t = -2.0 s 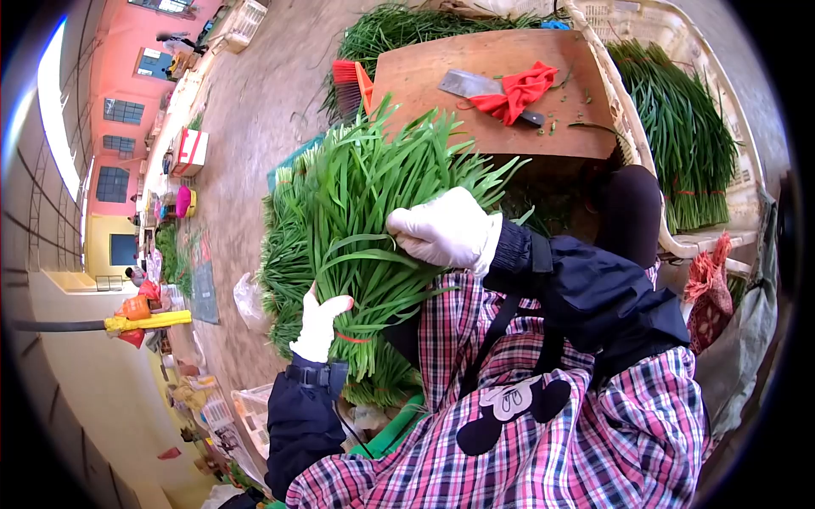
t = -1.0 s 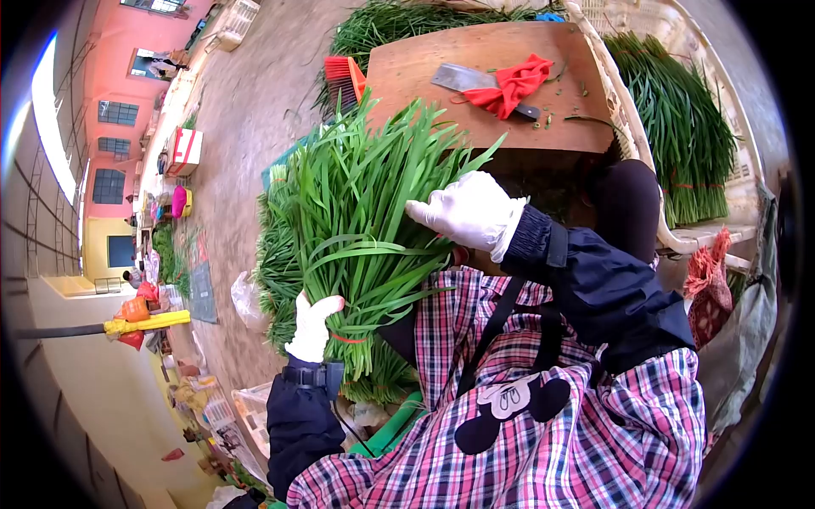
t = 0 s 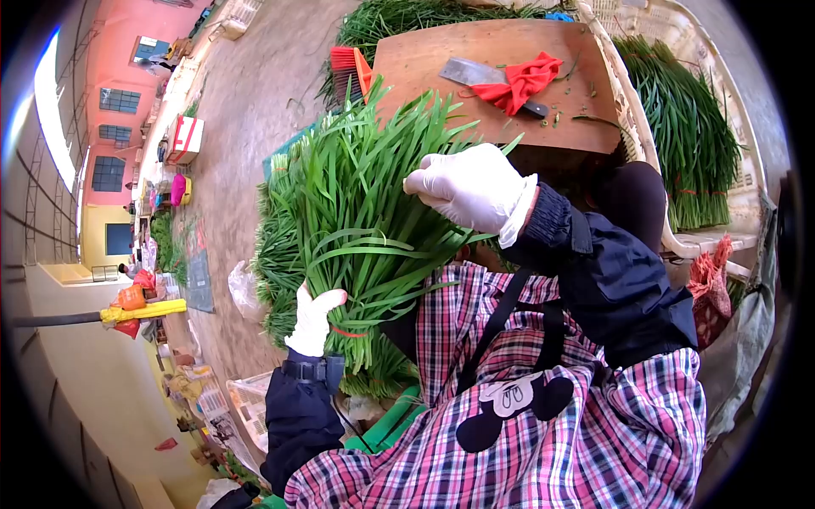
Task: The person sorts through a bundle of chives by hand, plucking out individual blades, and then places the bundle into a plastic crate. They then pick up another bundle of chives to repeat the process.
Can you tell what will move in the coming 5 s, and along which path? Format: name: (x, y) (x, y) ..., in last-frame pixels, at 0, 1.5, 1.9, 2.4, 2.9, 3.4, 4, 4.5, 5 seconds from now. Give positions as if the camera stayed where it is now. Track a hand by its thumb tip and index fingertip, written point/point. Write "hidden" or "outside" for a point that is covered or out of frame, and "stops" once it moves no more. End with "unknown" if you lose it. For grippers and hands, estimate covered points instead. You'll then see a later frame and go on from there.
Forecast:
right hand: (427, 197)/(415, 187) (418, 220)/(414, 206) (421, 220)/(405, 206) (416, 225)/(406, 214) (447, 223)/(441, 222) (439, 232)/(411, 224) (413, 215)/(415, 203) (429, 232)/(415, 207) (420, 226)/(412, 196)

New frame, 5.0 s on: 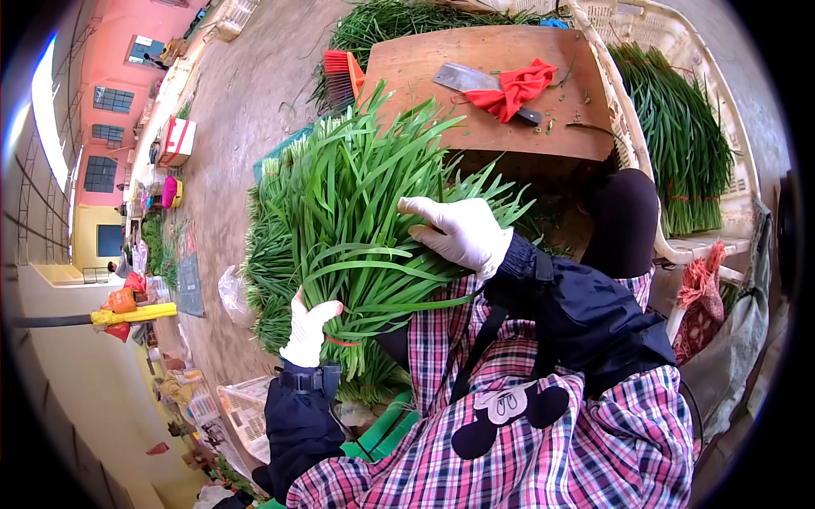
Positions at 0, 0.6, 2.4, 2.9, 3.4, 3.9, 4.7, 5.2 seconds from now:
chive bundle tied with red band: (367, 235) (367, 232) (371, 253) (374, 241) (397, 186) (381, 242) (385, 252) (392, 242)
left hand: (333, 304)/(330, 276) (333, 305)/(330, 275) (339, 297)/(313, 270) (353, 295)/(336, 267) (353, 262)/(328, 226) (342, 295)/(332, 258) (352, 303)/(343, 273) (364, 310)/(338, 278)
right hand: (414, 235)/(405, 204) (418, 229)/(418, 222) (555, 227)/(524, 205) (425, 312)/(426, 265) (442, 259)/(432, 226) (454, 288)/(444, 269) (464, 314)/(457, 307) (426, 300)/(421, 285)

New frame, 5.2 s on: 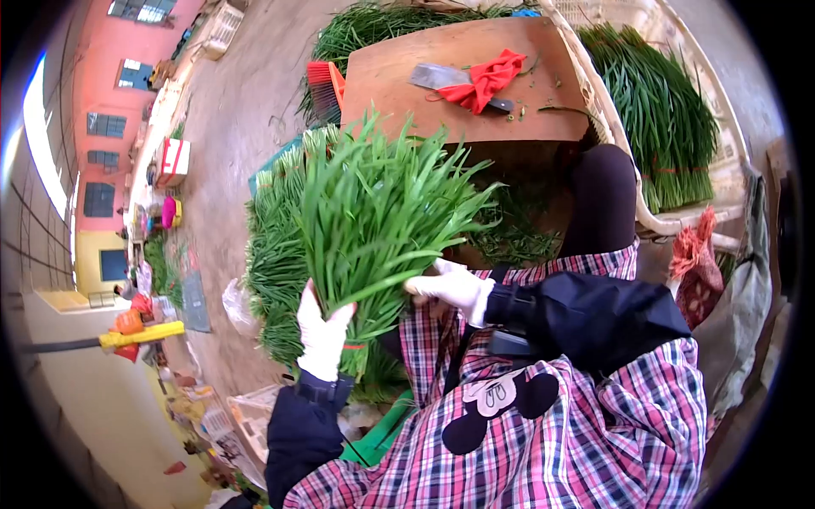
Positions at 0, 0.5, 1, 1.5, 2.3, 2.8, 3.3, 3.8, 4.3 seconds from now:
chive bundle tied with red band: (372, 235) (347, 228) (359, 241) (373, 242) (372, 242) (379, 222) (377, 243) (369, 239) (365, 239)
left hand: (350, 302)/(324, 274) (330, 280)/(295, 251) (333, 269)/(304, 248) (346, 268)/(308, 237) (348, 272)/(314, 237) (349, 278)/(313, 239) (347, 273)/(310, 241) (349, 271)/(312, 239) (337, 278)/(304, 249)
right hand: (406, 288)/(404, 276) (366, 281)/(365, 278) (385, 273)/(382, 269) (422, 273)/(420, 269) (411, 250)/(407, 242) (410, 259)/(414, 252) (471, 251)/(466, 253) (407, 282)/(387, 266) (442, 308)/(439, 306)

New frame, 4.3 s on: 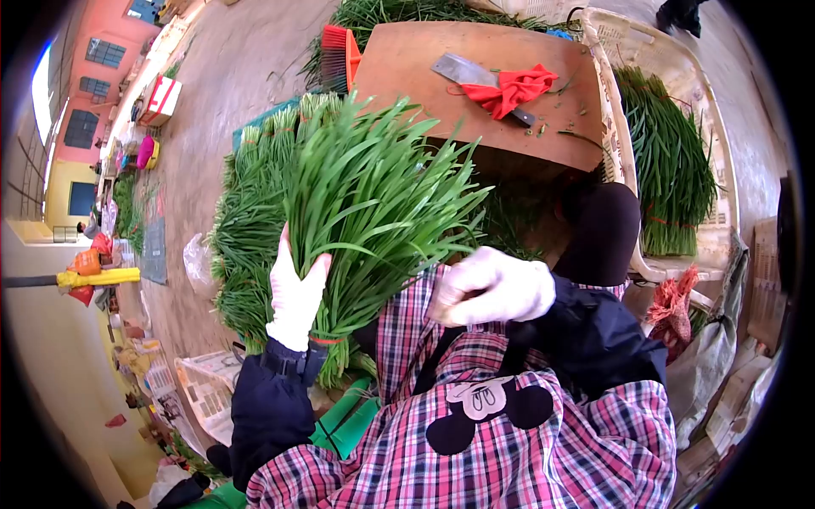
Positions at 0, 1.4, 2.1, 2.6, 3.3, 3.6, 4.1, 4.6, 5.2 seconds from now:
right hand: (452, 317)/(445, 313) (508, 198)/(504, 208) (384, 284)/(362, 259) (400, 309)/(378, 265) (385, 296)/(373, 261) (389, 286)/(380, 253) (394, 243)/(388, 218) (377, 244)/(372, 218) (384, 237)/(384, 228)

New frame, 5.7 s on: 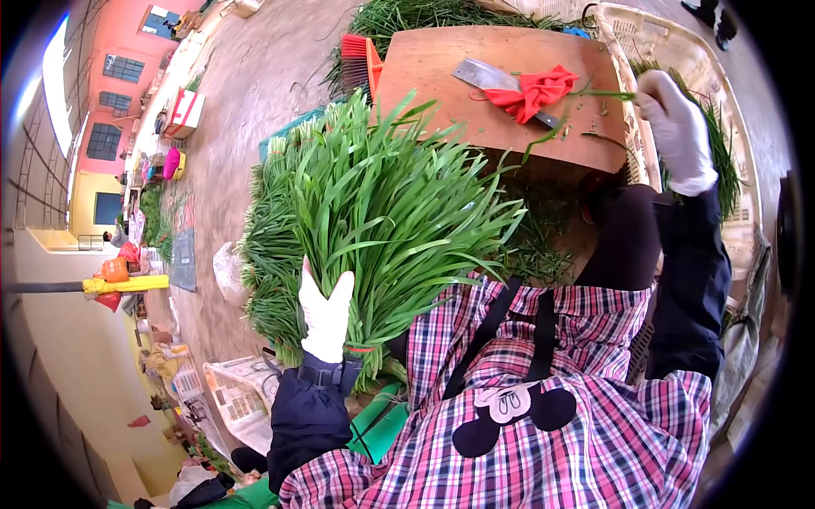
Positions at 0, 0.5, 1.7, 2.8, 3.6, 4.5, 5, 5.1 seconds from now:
chive bundle tied with red band: (382, 239) (374, 234) (373, 231) (371, 232) (384, 231) (379, 230) (353, 231) (343, 222)
left hand: (347, 275)/(315, 248) (348, 276)/(316, 251) (346, 276)/(314, 252) (349, 277)/(318, 252) (343, 275)/(312, 252) (341, 273)/(315, 249) (318, 262)/(289, 239) (307, 253)/(275, 225)
right hand: (636, 97)/(638, 93) (441, 205)/(433, 196) (438, 190)/(437, 195) (442, 164)/(432, 158) (519, 115)/(517, 125) (462, 207)/(462, 200) (493, 335)/(474, 318) (450, 349)/(433, 307)

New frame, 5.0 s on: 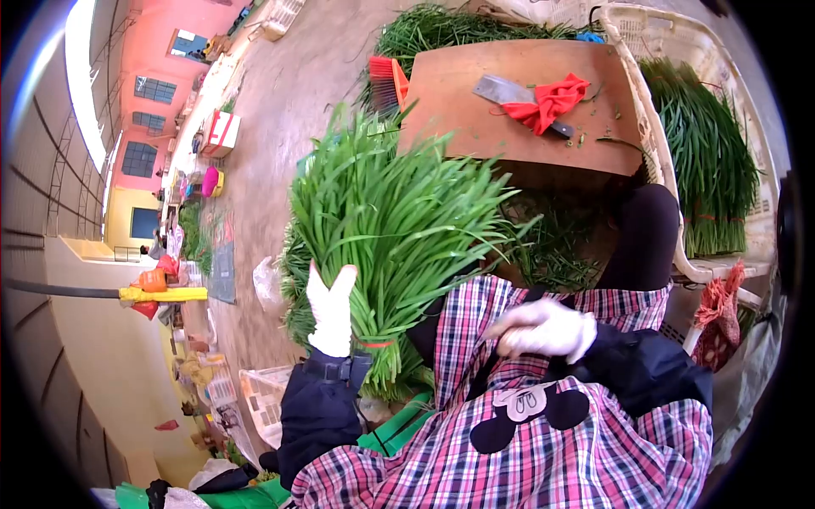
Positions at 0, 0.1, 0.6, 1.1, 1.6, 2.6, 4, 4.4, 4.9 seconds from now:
chive bundle tied with red band: (382, 239) (373, 231) (474, 152) (503, 171) (494, 174) (466, 160) (468, 155) (477, 167) (475, 166)
left hand: (351, 267)/(325, 247) (341, 257)/(313, 234) (415, 279)/(377, 206) (440, 238)/(421, 202) (464, 210)/(481, 208) (462, 201)/(458, 185) (472, 206)/(463, 190) (479, 207)/(471, 190) (469, 205)/(464, 188)
right hand: (507, 331)/(491, 316) (467, 344)/(455, 308) (479, 206)/(459, 206) (498, 202)/(484, 201) (499, 195)/(485, 197) (474, 222)/(462, 207) (440, 168)/(425, 158) (453, 156)/(450, 153) (404, 209)/(406, 212)

